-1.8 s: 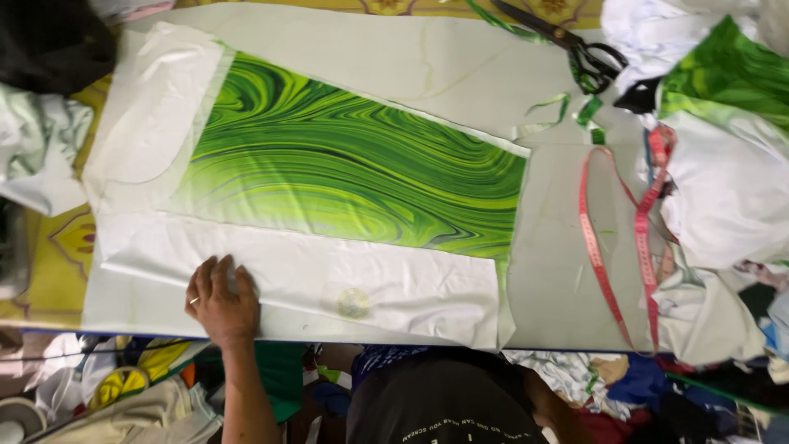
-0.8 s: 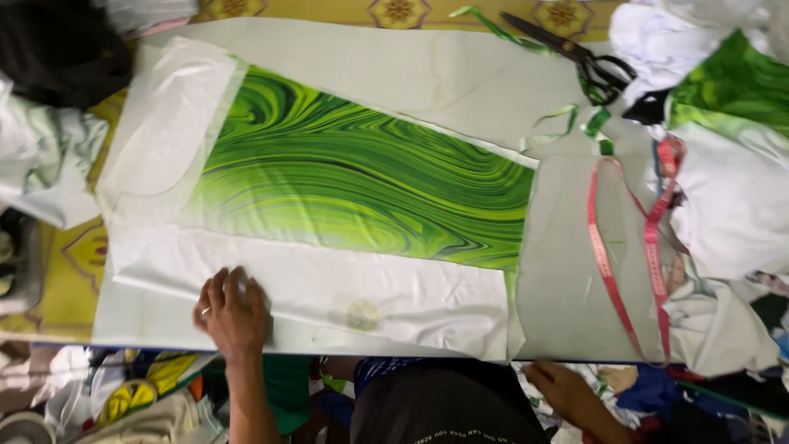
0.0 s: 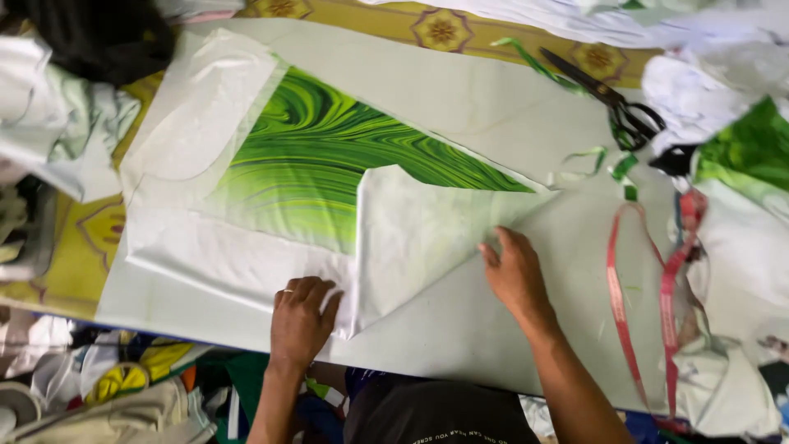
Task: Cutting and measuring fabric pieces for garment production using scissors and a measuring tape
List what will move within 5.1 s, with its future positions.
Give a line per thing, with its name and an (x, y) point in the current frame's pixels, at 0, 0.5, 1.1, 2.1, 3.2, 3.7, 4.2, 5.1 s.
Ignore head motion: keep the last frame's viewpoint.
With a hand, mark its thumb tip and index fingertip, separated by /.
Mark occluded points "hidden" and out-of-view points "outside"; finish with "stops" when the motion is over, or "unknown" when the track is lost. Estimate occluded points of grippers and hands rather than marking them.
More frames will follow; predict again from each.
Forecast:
black tailor scissors: (609, 97) (609, 97) (609, 97) (605, 176) (303, 426) (304, 378) (305, 371) (337, 353)
green and white fabric panel with yellow logo: (351, 210) (350, 204) (434, 184) (439, 185) (421, 172) stops
white fabric offcut: (197, 117) (197, 117) (292, 201) (294, 212) (286, 202) stops
left hand: (341, 294)/(336, 284) (368, 321)/(363, 311) (564, 221)/(553, 217) (322, 287)/(322, 279) (299, 302)/(306, 304) stops
right hand: (481, 248)/(490, 234) (489, 196)/(499, 174) (568, 67)/(579, 51) (621, 200)/(612, 195) outside (254, 399)/(282, 396) (262, 386)/(282, 386) (300, 374)/(315, 370)

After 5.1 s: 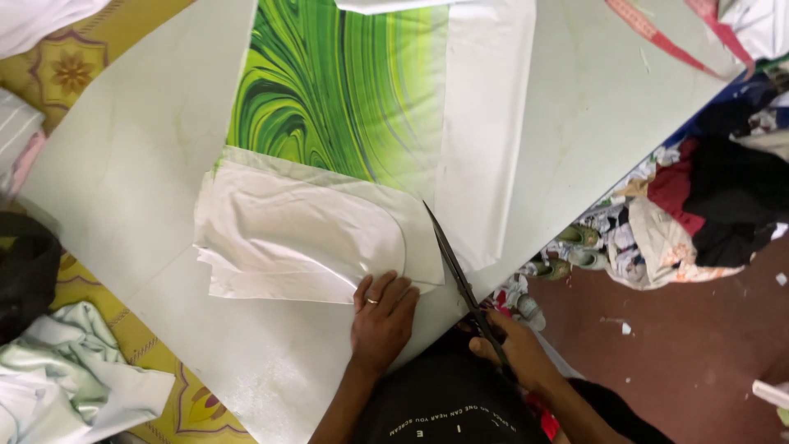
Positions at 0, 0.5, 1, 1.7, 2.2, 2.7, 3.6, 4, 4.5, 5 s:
black tailor scissors: (469, 296) (474, 283) (467, 254) (469, 217) (445, 206) (415, 195) (338, 188) (315, 181) (293, 177) (584, 109)
white fabric offcut: (314, 234) (314, 234) (314, 234) (314, 234) (314, 234) (314, 234) (314, 234) (314, 234) (314, 234) (271, 239)
left hand: (406, 295)/(417, 293) (406, 295)/(397, 285) (354, 260)/(312, 239) (351, 249)/(297, 234) (349, 251)/(295, 237) (352, 252)/(297, 235) (351, 251)/(298, 232) (351, 251)/(298, 232) (352, 253)/(297, 233) (306, 258)/(295, 251)
right hand: (469, 340)/(469, 324) (485, 313)/(500, 317) (488, 283)/(507, 286) (500, 252)/(517, 242) (474, 235)/(497, 216) (439, 219)/(463, 207) (368, 205)/(397, 197) (344, 200)/(373, 188) (320, 199)/(349, 188) (572, 149)/(589, 141)

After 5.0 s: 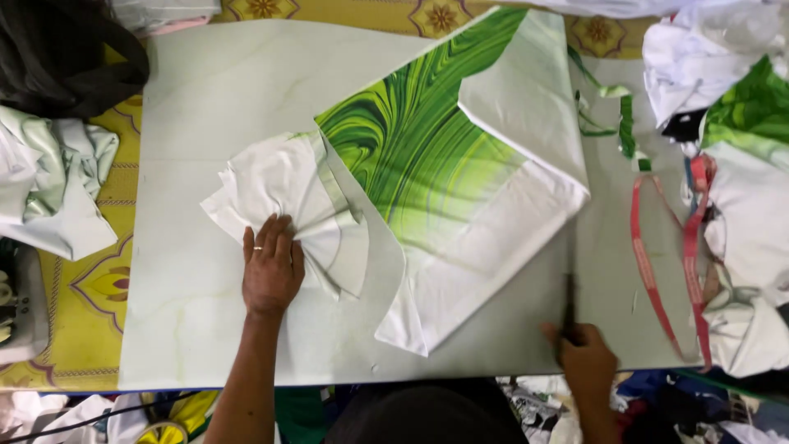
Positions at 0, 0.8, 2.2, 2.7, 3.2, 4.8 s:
black tailor scissors: (570, 302) (673, 320) stops
green and white fabric panel with yellow logo: (456, 173) (457, 167) (450, 251) (396, 104) (423, 132) (415, 128)
white fabric offcut: (286, 210) (750, 318) stops
thin green fabric strips: (620, 121) (620, 121) (639, 140) (578, 221) (566, 244) (659, 241)
left hand: (297, 244)/(294, 232) (437, 306)/(412, 275) (283, 348)/(311, 337) unknown
right hand: (543, 326)/(559, 330) (693, 292)/(705, 284) (584, 351)/(593, 332) (757, 96)/(777, 48) (655, 175)/(641, 147) outside

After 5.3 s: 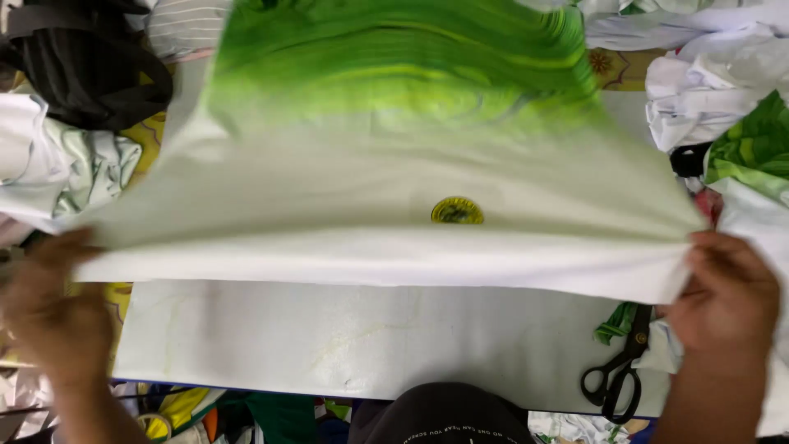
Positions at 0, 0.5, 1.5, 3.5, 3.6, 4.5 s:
black tailor scissors: (629, 352) (629, 352) (629, 352) (629, 352) (629, 352) (689, 363)
green and white fabric panel with yellow logo: (394, 166) (396, 222) (396, 226) outside stops
thin green fabric strips: (614, 323) (654, 283) stops
left hand: (97, 281)/(106, 253) (223, 349)/(230, 325) (271, 320)/(262, 325) unknown
right hand: (683, 250)/(692, 229) (570, 336)/(569, 327) (580, 331)/(578, 325) (522, 358)/(539, 336) (533, 357)/(551, 338) (642, 399)/(650, 393)

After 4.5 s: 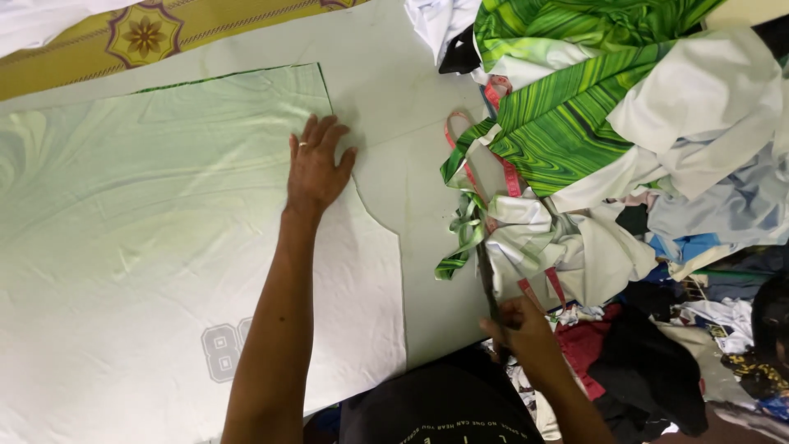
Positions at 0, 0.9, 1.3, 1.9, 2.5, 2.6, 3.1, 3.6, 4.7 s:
black tailor scissors: (489, 290) (485, 361) (492, 320) (479, 286) (475, 285) (474, 286) (453, 279) (438, 291) (398, 284)
pale green and white fabric panel with number 28: (173, 247) (173, 247) (173, 247) (173, 247) (173, 247) (173, 247) (173, 247) (173, 247) (151, 280)
left hand: (349, 153)/(343, 133) (299, 313)/(300, 309) (389, 303)/(385, 296) (391, 295)/(392, 287) (391, 295)/(392, 285) (391, 295)/(393, 285) (391, 296)/(391, 286) (390, 298)/(388, 289) (387, 301)/(385, 297)
right hand: (486, 327)/(497, 314) (508, 401)/(519, 406) (519, 350)/(536, 349) (502, 326)/(516, 314) (490, 324)/(520, 309) (489, 325)/(522, 310) (463, 320)/(497, 301) (443, 333)/(478, 326) (388, 323)/(425, 326)

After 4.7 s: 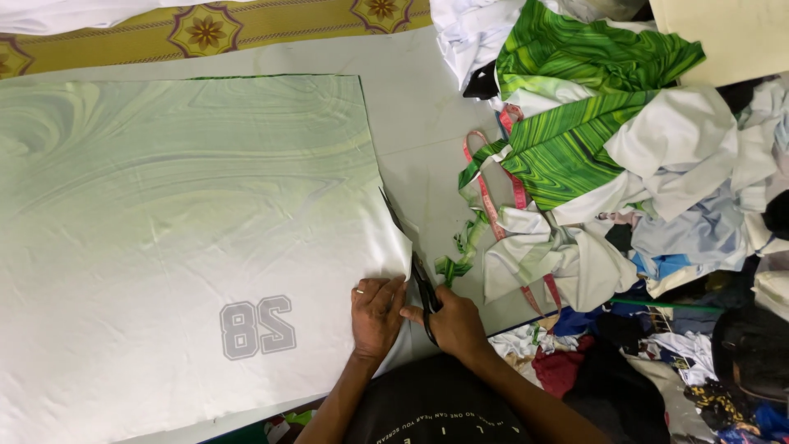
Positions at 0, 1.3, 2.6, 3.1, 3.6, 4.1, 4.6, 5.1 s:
black tailor scissors: (417, 271) (500, 238) (499, 236) (499, 236) (500, 237) (483, 347) (415, 359) (414, 356)
pale green and white fabric panel with number 28: (185, 247) (146, 264) (318, 187) (338, 128) (351, 143) (351, 143) (354, 152) (352, 150)
left hand: (406, 285)/(405, 282) (220, 288)/(213, 281) (282, 133)/(265, 102) (235, 134)/(214, 106) (325, 244)/(319, 234) (357, 305)/(356, 305) (375, 297)/(380, 305) (378, 295)/(383, 301)
right hand: (404, 307)/(437, 314) (485, 284)/(510, 279) (421, 106)/(409, 95) (422, 189)/(426, 178) (492, 283)/(508, 262) (482, 396)/(489, 384) (422, 407)/(424, 396) (413, 402)/(423, 393)

